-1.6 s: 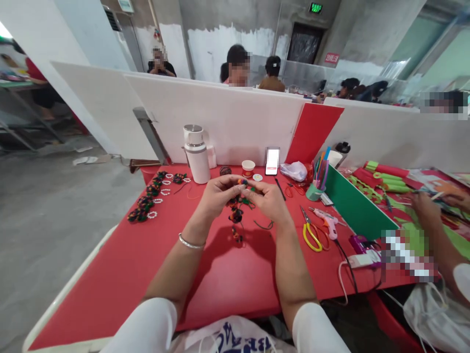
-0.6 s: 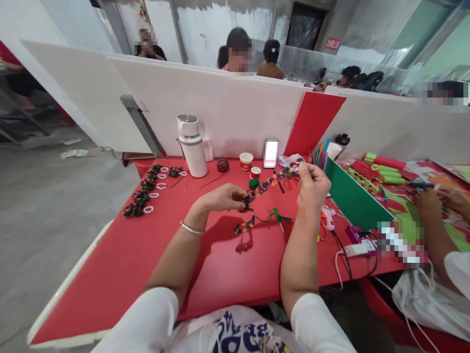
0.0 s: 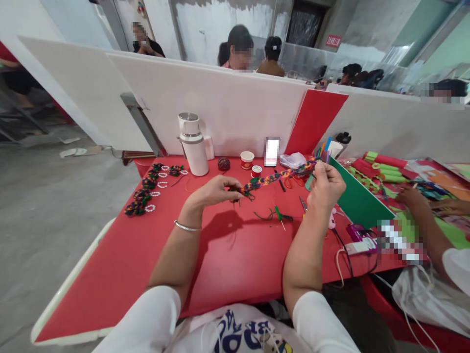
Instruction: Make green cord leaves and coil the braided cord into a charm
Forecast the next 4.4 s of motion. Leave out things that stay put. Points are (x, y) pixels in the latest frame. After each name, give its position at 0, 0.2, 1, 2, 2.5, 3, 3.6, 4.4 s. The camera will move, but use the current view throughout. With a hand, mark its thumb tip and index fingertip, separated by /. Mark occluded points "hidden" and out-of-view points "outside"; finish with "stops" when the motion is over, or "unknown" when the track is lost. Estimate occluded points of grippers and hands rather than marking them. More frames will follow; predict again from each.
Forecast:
multicolored braided cord: (278, 176) (280, 176) (270, 196) (251, 196) (242, 211) (243, 220) stops
left hand: (243, 196)/(241, 195) (242, 195)/(240, 193) (248, 194)/(243, 185) (255, 181)/(251, 184) (229, 232)/(228, 230) (223, 242)/(221, 239) (227, 244)/(225, 245) (226, 241)/(224, 241)

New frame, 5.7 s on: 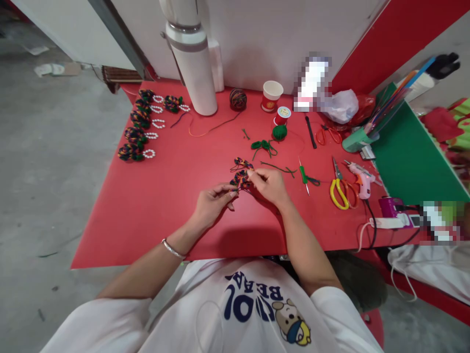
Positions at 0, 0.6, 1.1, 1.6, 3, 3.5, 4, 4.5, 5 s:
multicolored braided cord: (242, 175) (233, 163) (236, 161) (247, 145) (246, 153) stops
left hand: (240, 194)/(237, 191) (243, 196)/(240, 195) (244, 199)/(242, 199) (242, 198)/(241, 199) (238, 186)/(233, 186) (237, 185)/(230, 186) (232, 180)/(229, 181) (234, 185)/(231, 182) (231, 181)/(230, 184)
right hand: (247, 171)/(248, 184) (253, 164)/(254, 157) (235, 125)/(230, 126) (256, 98)/(257, 106) (236, 176)/(235, 180) (236, 176)/(236, 181) (235, 183)/(233, 178) (235, 183)/(243, 179) (235, 184)/(234, 181)

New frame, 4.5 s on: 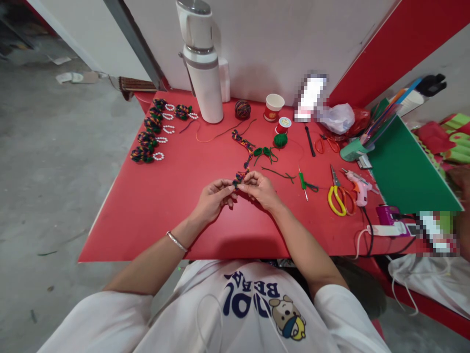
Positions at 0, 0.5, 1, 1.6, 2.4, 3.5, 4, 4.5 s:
right hand: (238, 185)/(245, 182) (237, 186)/(236, 184) (237, 187)/(234, 186) (237, 186)/(237, 186) (238, 188)/(231, 187) (232, 192)/(230, 187) (235, 192)/(231, 187) (237, 180)/(237, 188)

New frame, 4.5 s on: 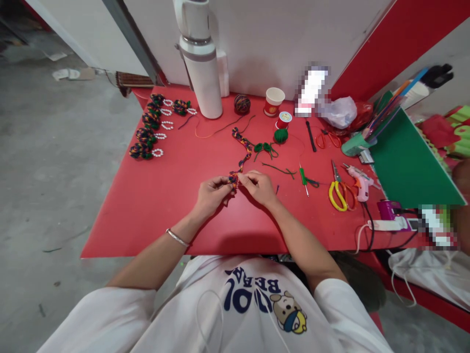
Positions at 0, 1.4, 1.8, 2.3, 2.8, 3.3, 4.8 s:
multicolored braided cord: (244, 159) (246, 168) (247, 168) (247, 168) (244, 171) (213, 204) (251, 180)
left hand: (236, 186)/(234, 185) (236, 185)/(235, 174) (241, 190)/(241, 185) (241, 188)/(233, 185) (238, 186)/(230, 180) (222, 175)/(220, 171) (250, 190)/(247, 182)
right hand: (237, 176)/(237, 184) (252, 163)/(255, 153) (253, 164)/(255, 154) (254, 163)/(256, 154) (248, 169)/(250, 159) (230, 233)/(224, 247) (246, 169)/(252, 174)

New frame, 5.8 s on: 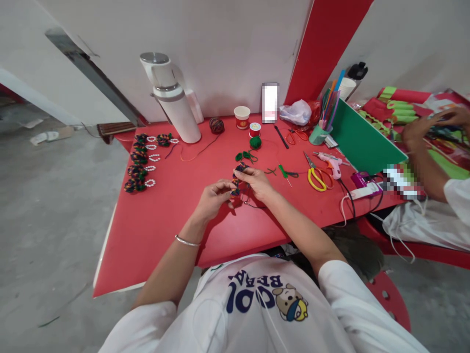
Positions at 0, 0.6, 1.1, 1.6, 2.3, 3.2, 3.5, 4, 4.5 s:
multicolored braided cord: (238, 180) (242, 168) (225, 201) (228, 205) (231, 203) (234, 204) (234, 204) (236, 203) (234, 199)
left hand: (238, 194)/(236, 189) (241, 193)/(236, 190) (233, 189)/(229, 186) (228, 187)/(225, 183) (231, 187)/(227, 184) (232, 188)/(230, 184) (231, 188)/(228, 179) (234, 188)/(230, 182) (232, 190)/(230, 185)
right hand: (232, 172)/(236, 173) (234, 153)/(233, 155) (217, 224)/(219, 220) (228, 226)/(224, 225) (237, 201)/(231, 198) (231, 197)/(231, 197) (233, 197)/(232, 198) stops

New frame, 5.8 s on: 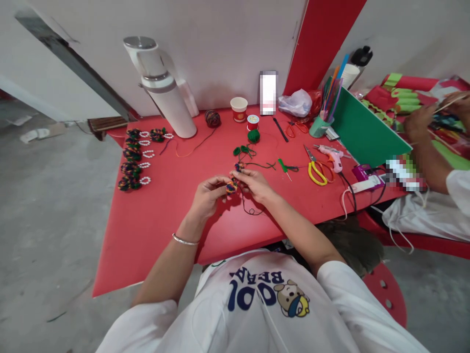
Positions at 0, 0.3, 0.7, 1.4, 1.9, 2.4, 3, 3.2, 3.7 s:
left hand: (232, 188)/(230, 183) (234, 189)/(232, 183) (235, 190)/(233, 184) (231, 186)/(227, 180) (228, 179)/(224, 176) (232, 182)/(225, 175) stops
right hand: (230, 173)/(231, 175) (233, 167)/(232, 166) (236, 160)/(236, 169) (232, 171)/(241, 187) (227, 185)/(231, 186) (233, 179)/(237, 185) (233, 181)/(236, 185) (232, 183)/(235, 187) (229, 185)/(234, 186)

